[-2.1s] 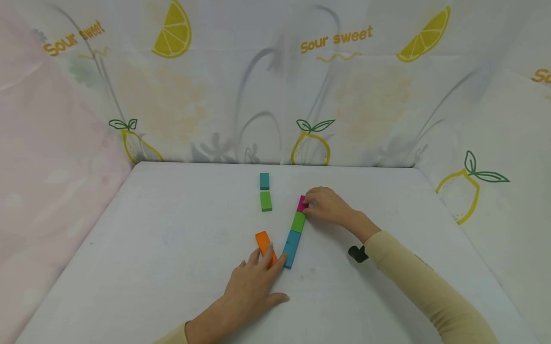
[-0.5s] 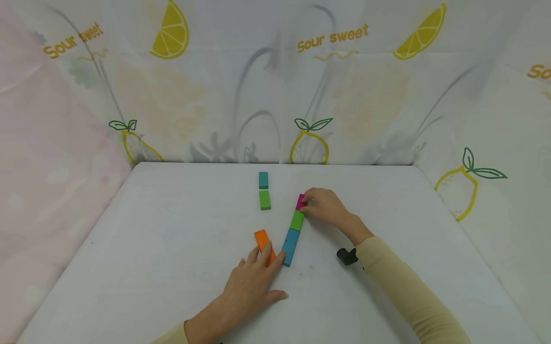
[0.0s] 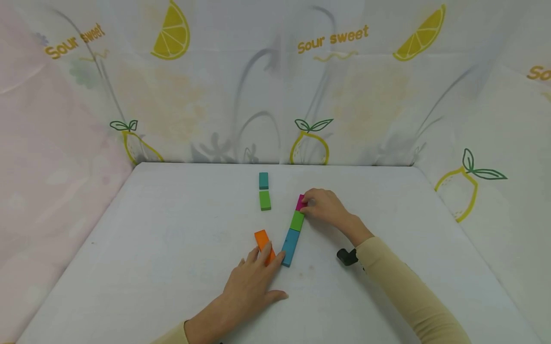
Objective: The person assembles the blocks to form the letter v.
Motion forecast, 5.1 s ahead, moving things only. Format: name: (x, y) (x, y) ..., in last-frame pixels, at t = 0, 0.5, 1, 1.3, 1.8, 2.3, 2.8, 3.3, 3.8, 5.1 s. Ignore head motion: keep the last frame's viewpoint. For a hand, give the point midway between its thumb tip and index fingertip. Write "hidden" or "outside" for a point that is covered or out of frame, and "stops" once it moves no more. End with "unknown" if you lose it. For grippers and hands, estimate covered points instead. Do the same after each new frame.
left hand: (281, 275) (281, 276) (277, 270) (273, 265) (267, 255) (259, 243) (257, 236) (255, 226) (255, 216) (260, 203)

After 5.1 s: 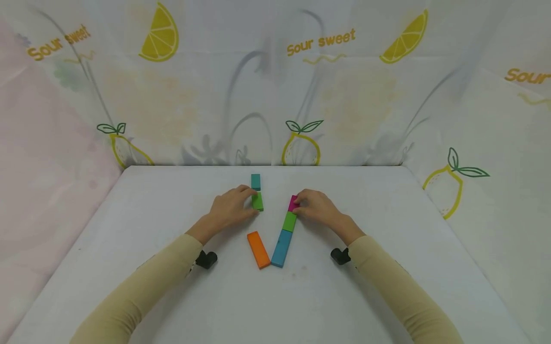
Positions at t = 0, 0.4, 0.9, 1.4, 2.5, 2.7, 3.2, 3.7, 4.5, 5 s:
small green block: (257, 202) (258, 202) (257, 201) (257, 201) (251, 207) (249, 209) (247, 213) (247, 217) (247, 220) (247, 221)
left hand: (252, 204) (252, 205) (253, 206) (252, 206) (247, 212) (245, 213) (243, 218) (242, 222) (243, 226) (243, 227)

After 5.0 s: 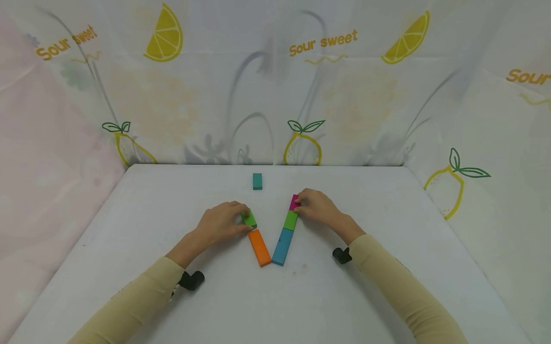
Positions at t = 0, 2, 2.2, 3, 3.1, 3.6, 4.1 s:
left hand: (244, 225) (246, 225) (246, 226) (247, 227) (247, 227) (244, 216) (241, 205)

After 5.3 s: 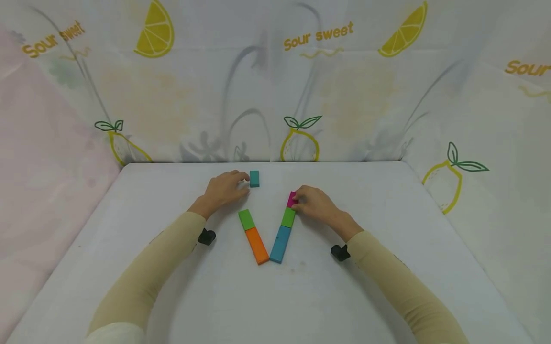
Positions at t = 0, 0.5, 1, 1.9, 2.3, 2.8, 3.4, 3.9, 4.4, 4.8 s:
small teal block: (255, 179) (255, 179) (254, 178) (254, 178) (254, 178) (252, 179) (249, 183) (245, 187) (242, 190) (242, 194)
left hand: (243, 186) (246, 183) (250, 181) (250, 181) (250, 181) (248, 183) (244, 186) (240, 191) (238, 194) (238, 198)

